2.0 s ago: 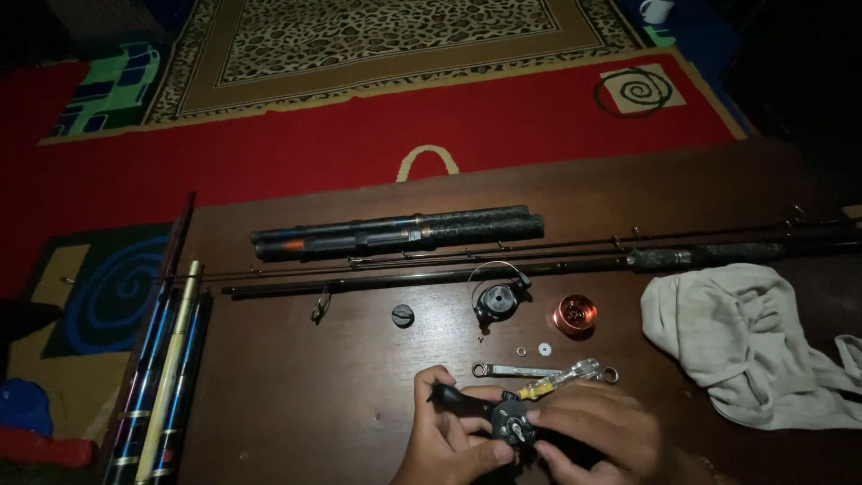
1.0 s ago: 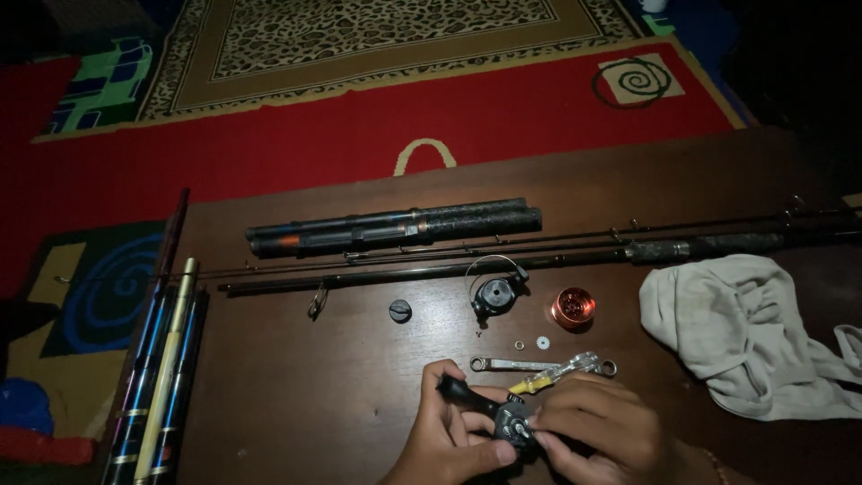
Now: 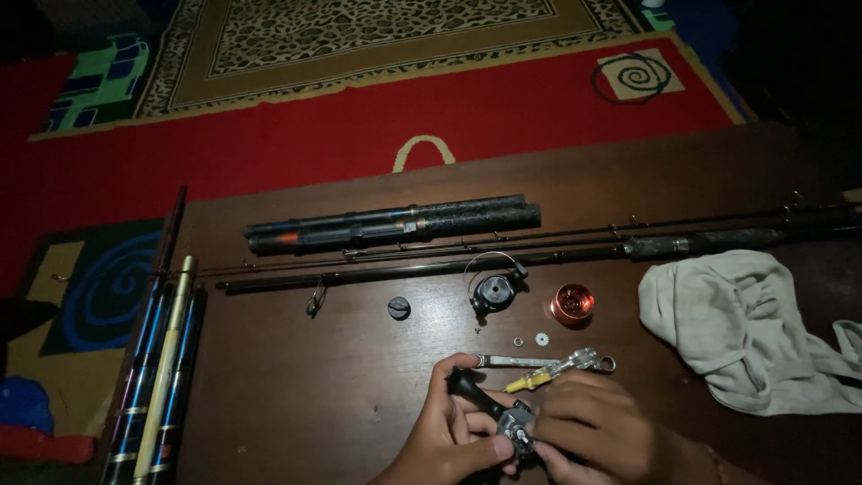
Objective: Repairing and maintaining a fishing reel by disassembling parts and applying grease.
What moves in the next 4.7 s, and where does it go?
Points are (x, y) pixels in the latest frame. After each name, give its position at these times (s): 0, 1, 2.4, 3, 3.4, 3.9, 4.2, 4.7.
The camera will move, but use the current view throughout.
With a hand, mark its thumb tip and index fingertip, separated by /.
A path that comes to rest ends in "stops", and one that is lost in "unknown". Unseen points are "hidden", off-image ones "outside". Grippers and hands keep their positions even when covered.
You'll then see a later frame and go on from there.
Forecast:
black fishing reel body: (516, 427) (526, 459) (525, 462) (517, 456) (521, 459) stops
left hand: (502, 443)/(477, 361) (513, 462)/(489, 349) (509, 469)/(490, 348) (520, 483)/(485, 342) outside/(489, 345) (510, 479)/(497, 349) (508, 475)/(498, 355) (507, 471)/(504, 359)
right hand: (538, 442)/(535, 432) (545, 445)/(536, 445) (553, 456)/(522, 450) (546, 471)/(509, 452) (543, 475)/(510, 455) (544, 470)/(523, 455) stops

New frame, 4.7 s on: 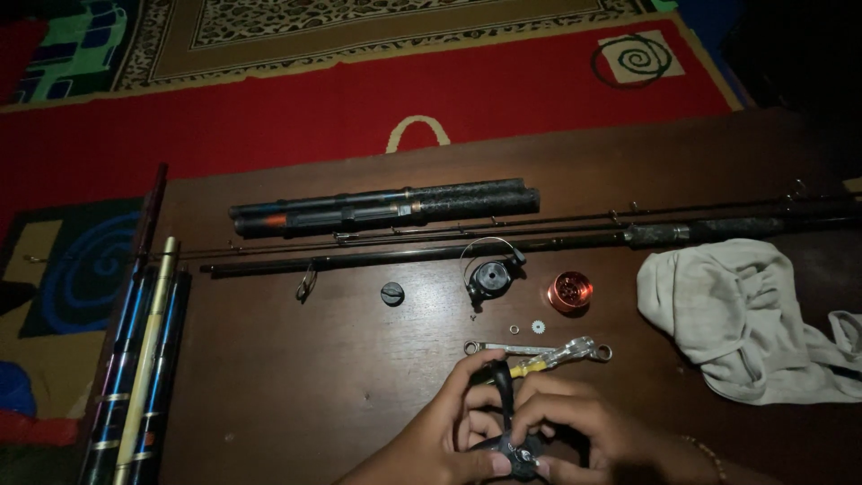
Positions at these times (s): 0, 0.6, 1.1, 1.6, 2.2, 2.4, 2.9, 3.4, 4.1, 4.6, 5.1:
right hand: (539, 467)/(519, 448) (539, 467)/(525, 454) (545, 466)/(525, 446) (544, 448)/(532, 446) (546, 453)/(533, 447) (547, 453)/(534, 446) (557, 457)/(529, 444) (539, 480)/(519, 450) (538, 468)/(521, 467) (582, 464)/(530, 453) (537, 465)/(534, 457)

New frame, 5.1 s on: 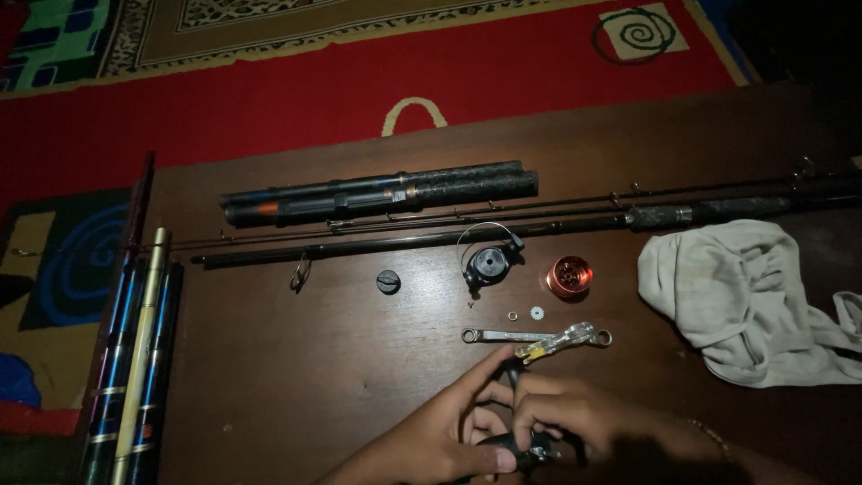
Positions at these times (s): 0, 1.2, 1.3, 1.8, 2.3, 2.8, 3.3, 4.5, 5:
black fishing reel body: (528, 450) (526, 439) (527, 439) (524, 438) (521, 438) (497, 334) (527, 318) (522, 424) (524, 421)
left hand: (509, 461)/(512, 347) (504, 450)/(505, 340) (506, 449)/(504, 339) (505, 443)/(507, 342) (501, 446)/(505, 341) (486, 369)/(423, 291) (500, 373)/(480, 321) (512, 432)/(517, 409) (513, 431)/(519, 410)
right hand: (535, 454)/(532, 447) (530, 455)/(525, 431) (527, 456)/(523, 429) (525, 462)/(518, 429) (528, 461)/(516, 431) (526, 383)/(525, 335) (553, 349)/(547, 302) (548, 428)/(527, 397) (551, 428)/(549, 427)

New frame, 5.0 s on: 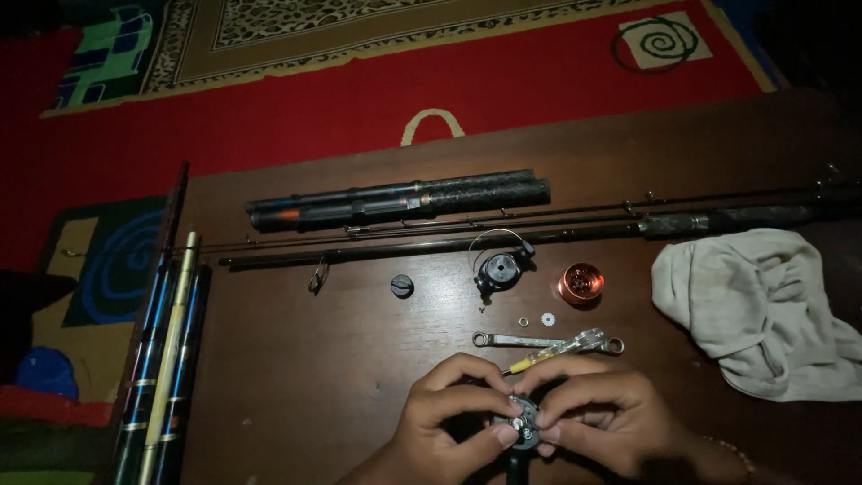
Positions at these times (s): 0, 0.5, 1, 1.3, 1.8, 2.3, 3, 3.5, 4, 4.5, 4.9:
left hand: (509, 433)/(514, 412) (512, 431)/(520, 409) (510, 428)/(523, 402) (518, 434)/(523, 398) (520, 434)/(520, 398) (518, 432)/(521, 397) (513, 420)/(522, 392) (514, 420)/(522, 392) (515, 421)/(522, 401) stops
right hand: (548, 432)/(545, 430) (549, 428)/(548, 426) (549, 424)/(545, 424) (546, 424)/(545, 425) (544, 421)/(541, 419) (541, 418)/(537, 406) (542, 411)/(537, 401) (545, 418)/(538, 400) stops

